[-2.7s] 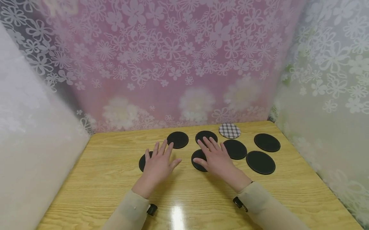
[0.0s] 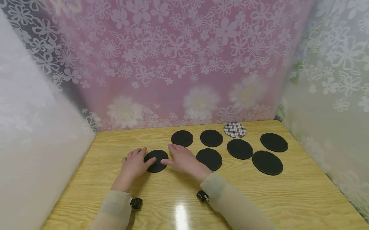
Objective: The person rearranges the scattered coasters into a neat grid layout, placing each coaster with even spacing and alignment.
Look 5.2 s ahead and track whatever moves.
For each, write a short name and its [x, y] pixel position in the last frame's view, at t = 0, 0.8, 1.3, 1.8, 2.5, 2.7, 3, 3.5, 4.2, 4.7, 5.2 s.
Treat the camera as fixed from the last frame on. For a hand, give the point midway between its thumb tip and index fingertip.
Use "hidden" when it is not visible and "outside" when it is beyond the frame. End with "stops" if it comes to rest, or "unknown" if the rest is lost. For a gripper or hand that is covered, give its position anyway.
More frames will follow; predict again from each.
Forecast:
black round coaster: [156, 161] [156, 161] [156, 161] [155, 161] [156, 161] [155, 161] [155, 160] [159, 159] [169, 158] stops
left hand: [155, 154] [152, 159] [153, 162] [153, 163] [153, 165] [153, 165] [154, 164] [157, 163] [165, 162] [167, 163] [167, 165]
right hand: [169, 152] [169, 158] [169, 161] [169, 160] [168, 161] [168, 162] [169, 160] [171, 158] [181, 158] stops

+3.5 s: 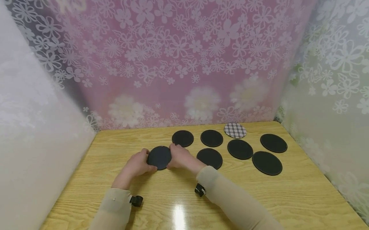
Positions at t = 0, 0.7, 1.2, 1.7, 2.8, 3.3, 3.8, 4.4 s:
black round coaster: [160, 158] [170, 158] [172, 158] stops
left hand: [158, 162] [166, 161] [168, 162] [168, 165] [167, 157] [167, 148] [171, 140] [175, 139]
right hand: [172, 158] [182, 157] [184, 159] [184, 160] [185, 154] [190, 141] [192, 137] [193, 138]

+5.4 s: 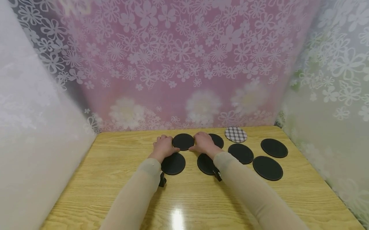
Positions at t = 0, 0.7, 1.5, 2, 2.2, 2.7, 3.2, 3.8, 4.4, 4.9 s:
black round coaster: [183, 142] [183, 141] [174, 140] [172, 142] stops
left hand: [181, 145] [180, 144] [171, 142] [169, 144] [169, 144] [169, 144] [169, 144] [169, 144] [170, 142] [179, 144]
right hand: [195, 145] [195, 145] [186, 140] [185, 142] [184, 142] [184, 143] [184, 143] [185, 142] [190, 141] [203, 142]

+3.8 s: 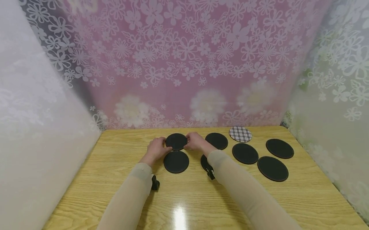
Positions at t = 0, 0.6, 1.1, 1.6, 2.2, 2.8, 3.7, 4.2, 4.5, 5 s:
black round coaster: [213, 162] [213, 162] [213, 162] [213, 162] [213, 162] [213, 163] [213, 164] [214, 163] [214, 161] [205, 158]
left hand: [172, 143] [174, 140] [183, 143] [196, 149] [207, 156] [210, 162] [210, 166] [211, 165] [210, 162] [201, 160]
right hand: [189, 141] [194, 140] [207, 141] [219, 151] [225, 159] [224, 164] [225, 166] [225, 165] [225, 163] [216, 159]

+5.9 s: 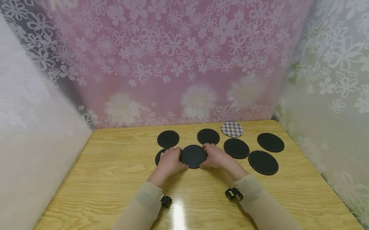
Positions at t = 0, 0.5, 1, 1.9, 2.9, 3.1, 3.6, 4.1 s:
left hand: [190, 160] [189, 161] [189, 161] [190, 161] [194, 144] [196, 141] [203, 137] [204, 138]
right hand: [204, 157] [205, 158] [205, 158] [206, 159] [216, 142] [218, 140] [219, 136] [220, 137]

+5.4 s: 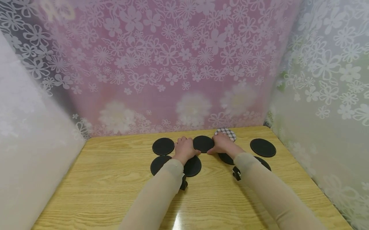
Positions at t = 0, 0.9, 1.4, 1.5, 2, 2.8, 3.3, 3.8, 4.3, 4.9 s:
black round coaster: [203, 144] [203, 142] [197, 140] [195, 140] [187, 141] [185, 143] stops
left hand: [200, 147] [200, 146] [194, 141] [192, 141] [185, 143] [182, 144] [182, 146] [182, 146] [182, 146] [185, 144]
right hand: [214, 148] [213, 145] [207, 143] [205, 143] [198, 143] [197, 144] [197, 144] [197, 145] [197, 145] [203, 144]

